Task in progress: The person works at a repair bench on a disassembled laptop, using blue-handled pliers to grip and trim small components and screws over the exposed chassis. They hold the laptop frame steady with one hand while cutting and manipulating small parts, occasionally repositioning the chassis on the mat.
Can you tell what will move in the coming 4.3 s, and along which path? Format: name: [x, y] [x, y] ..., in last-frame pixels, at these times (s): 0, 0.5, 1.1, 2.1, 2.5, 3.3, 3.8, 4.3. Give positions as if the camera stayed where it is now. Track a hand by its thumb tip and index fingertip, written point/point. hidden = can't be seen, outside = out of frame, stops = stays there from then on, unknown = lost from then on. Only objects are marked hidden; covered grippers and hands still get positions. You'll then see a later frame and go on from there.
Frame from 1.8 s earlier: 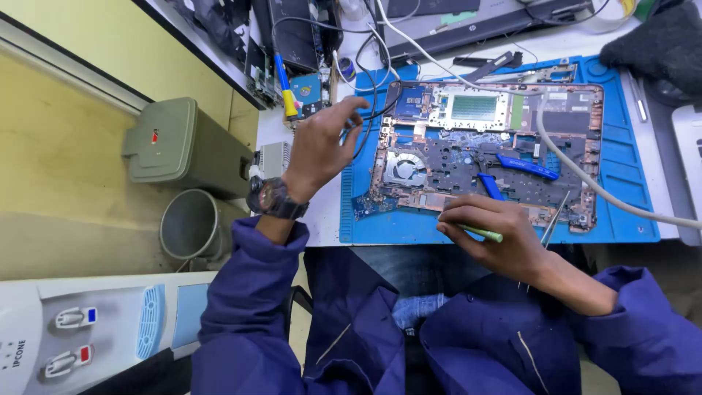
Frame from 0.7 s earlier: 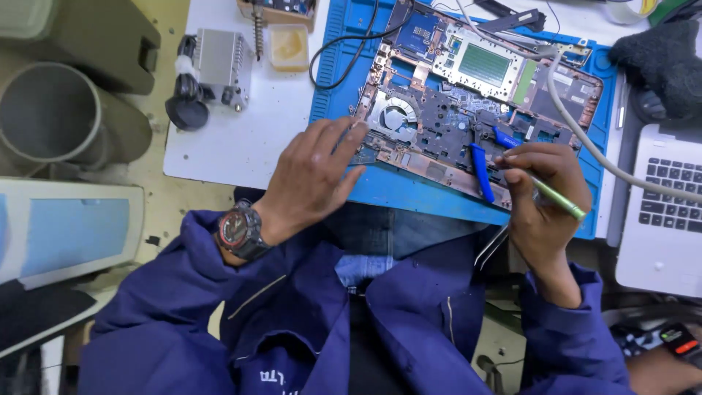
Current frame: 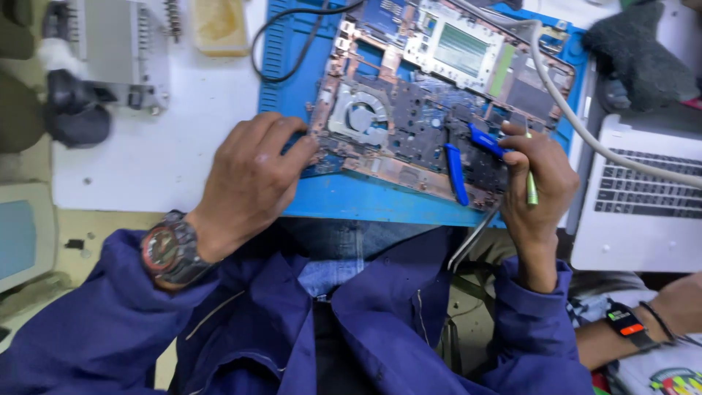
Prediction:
open laptop chassis: [441, 101] [423, 111] [417, 107] [441, 108] [434, 109] [435, 112] [431, 118] [425, 116]
blue-handled pliers: [464, 148] [464, 148] [464, 148] [464, 148] [464, 148] [461, 147] [464, 148] [467, 170]
green screwdriver: [531, 179] [518, 231] [599, 206] [581, 172] [602, 194] [555, 192] stops
metal tweezers: [469, 241] [471, 241] [552, 221] [553, 159] [562, 201] stops
left hand: [301, 148]/[308, 144] [303, 146]/[313, 146] [323, 152]/[311, 147] [316, 127]/[322, 131] [324, 137]/[325, 126] [326, 137]/[329, 126] [315, 131]/[319, 137] [336, 142]/[350, 137]
right hand: [511, 152]/[499, 147] [492, 200]/[509, 209] [580, 179]/[590, 182] [565, 146]/[566, 152] [608, 162]/[590, 174] [460, 179]/[494, 131] [452, 169]/[483, 130] [471, 194]/[482, 142]

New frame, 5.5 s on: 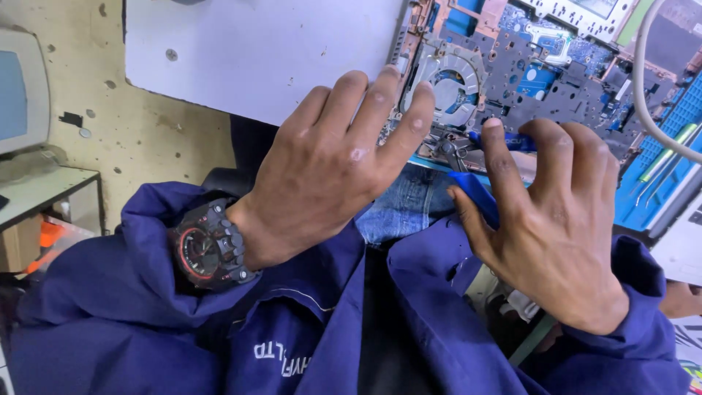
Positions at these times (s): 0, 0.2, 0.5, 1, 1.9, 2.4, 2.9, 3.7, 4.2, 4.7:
open laptop chassis: [543, 60] [537, 62] [531, 68] [524, 82] [519, 113] [513, 98] [503, 89] [523, 82] [516, 70] [509, 74]
blue-handled pliers: [477, 162] [471, 165] [470, 164] [471, 163] [463, 177] [474, 165] [462, 167] [474, 161] [467, 160] hidden
left hand: [391, 105]/[423, 87] [392, 105]/[420, 89] [386, 105]/[418, 94] [397, 117]/[419, 116] [413, 115]/[427, 109] [402, 114]/[424, 113] [412, 116]/[421, 116] [424, 108]/[426, 102] [421, 116]/[428, 106] [413, 113]/[425, 108]
right hand: [452, 190]/[493, 126] [447, 188]/[490, 130] [449, 190]/[489, 122] [449, 186]/[482, 125] [435, 191]/[482, 159] [457, 183]/[484, 125] [440, 179]/[476, 134] [448, 175]/[484, 123] [441, 172]/[477, 127] [428, 174]/[474, 143]

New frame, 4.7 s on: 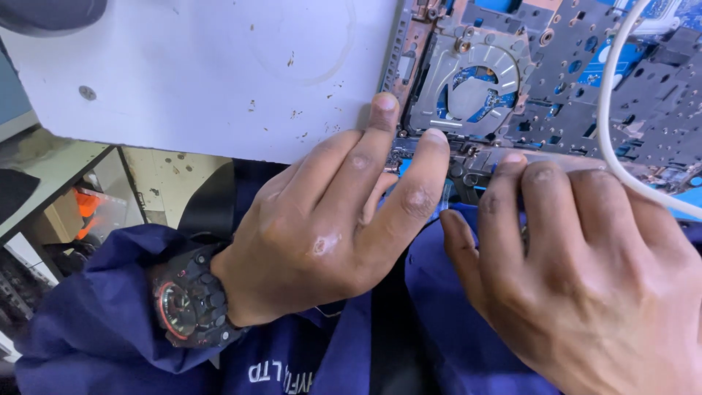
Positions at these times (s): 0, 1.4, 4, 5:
open laptop chassis: [576, 66] [676, 65] outside outside
blue-handled pliers: hidden [523, 257] outside outside
left hand: [416, 157]/[435, 145] [512, 283]/[502, 256] [382, 130]/[415, 60] [650, 176]/[679, 159]
right hand: [443, 205]/[510, 166] [507, 292]/[516, 226] outside outside

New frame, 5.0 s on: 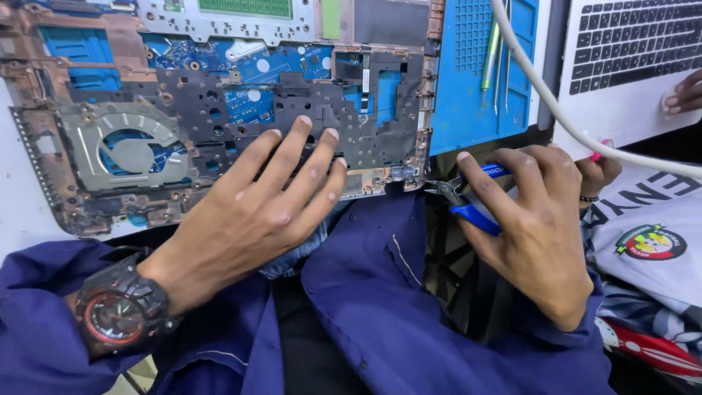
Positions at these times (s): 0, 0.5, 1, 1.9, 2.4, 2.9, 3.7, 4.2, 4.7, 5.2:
open laptop chassis: [230, 88] [255, 89] [253, 98] [252, 105] [247, 106] [250, 101] [267, 115] [264, 119] [265, 117] [258, 118]
blue-handled pliers: [472, 195] [465, 194] [460, 193] [462, 195] [455, 197] [450, 204] [460, 203] [466, 206] [468, 209] [461, 208]
left hand: [320, 182]/[336, 164] [320, 178]/[336, 157] [313, 179]/[335, 161] [311, 177]/[329, 162] [305, 177]/[324, 163] [342, 177]/[333, 164] stops
right hand: [459, 211]/[463, 156] [452, 206]/[469, 165] [448, 214]/[463, 166] [477, 218]/[461, 166] [456, 220]/[456, 168] [433, 216]/[457, 172] [452, 224]/[465, 171] [478, 242]/[481, 162] [483, 251]/[481, 171] [482, 222]/[483, 180]

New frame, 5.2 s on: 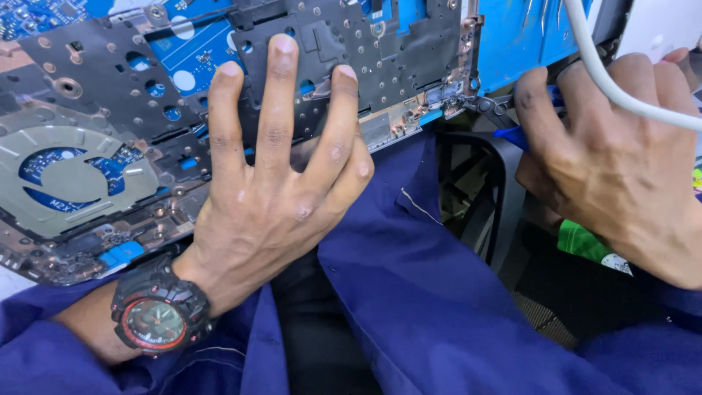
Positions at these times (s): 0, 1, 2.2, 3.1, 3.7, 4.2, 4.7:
open laptop chassis: [214, 64] [183, 26] stops
blue-handled pliers: [513, 121] [424, 232] [412, 222] [445, 254] [664, 158] [429, 258] [419, 242]
small black plastic fragment: [466, 102] [400, 233] [385, 248] [373, 262] [355, 244] [338, 229] [346, 231]
left hand: [360, 126]/[348, 102] [430, 265]/[445, 217] [402, 263]/[392, 242] [378, 276]/[400, 263] [299, 274]/[317, 273] [333, 244]/[354, 221] [336, 242]/[363, 228]
right hand: [542, 134]/[548, 77] [432, 246]/[390, 209] [414, 246]/[366, 227] [414, 274]/[416, 255] [661, 169]/[613, 95] [403, 322]/[370, 247] [396, 295]/[378, 235]

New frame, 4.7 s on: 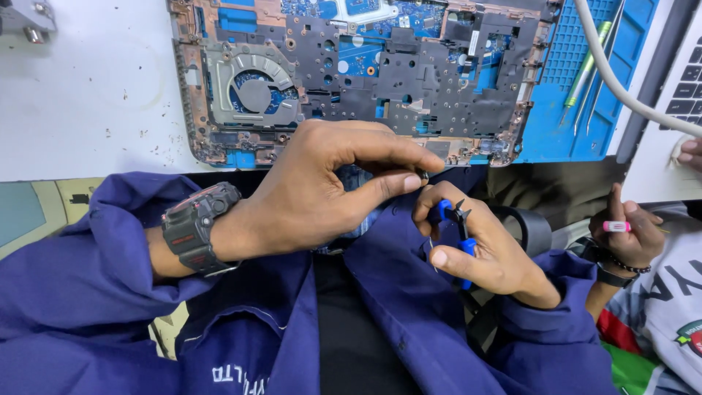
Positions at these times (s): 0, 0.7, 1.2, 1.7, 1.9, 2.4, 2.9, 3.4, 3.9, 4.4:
blue-handled pliers: [457, 228] [458, 228] [469, 232] [463, 237] [465, 249] [449, 250] [440, 261] [403, 258] [532, 212] [524, 178]
small black plastic fragment: [422, 176] [423, 176] [423, 176] hidden hidden hidden [112, 58] [112, 58] [112, 58] hidden
left hand: [416, 177]/[440, 166] [407, 175]/[423, 183] [423, 182]/[434, 164] [415, 180]/[426, 183] [391, 186]/[404, 173] [87, 72]/[99, 53] [100, 73]/[87, 29] [550, 363]/[548, 305] [502, 215]/[492, 164] [470, 150]/[475, 98]
right hand: [432, 252]/[423, 227] [430, 255]/[419, 220] [438, 274]/[420, 220] [432, 275]/[417, 224] [432, 285]/[413, 227] [416, 291]/[399, 228] [422, 306]/[398, 230] [424, 265]/[388, 229] [512, 219]/[545, 174] [522, 184]/[538, 148]

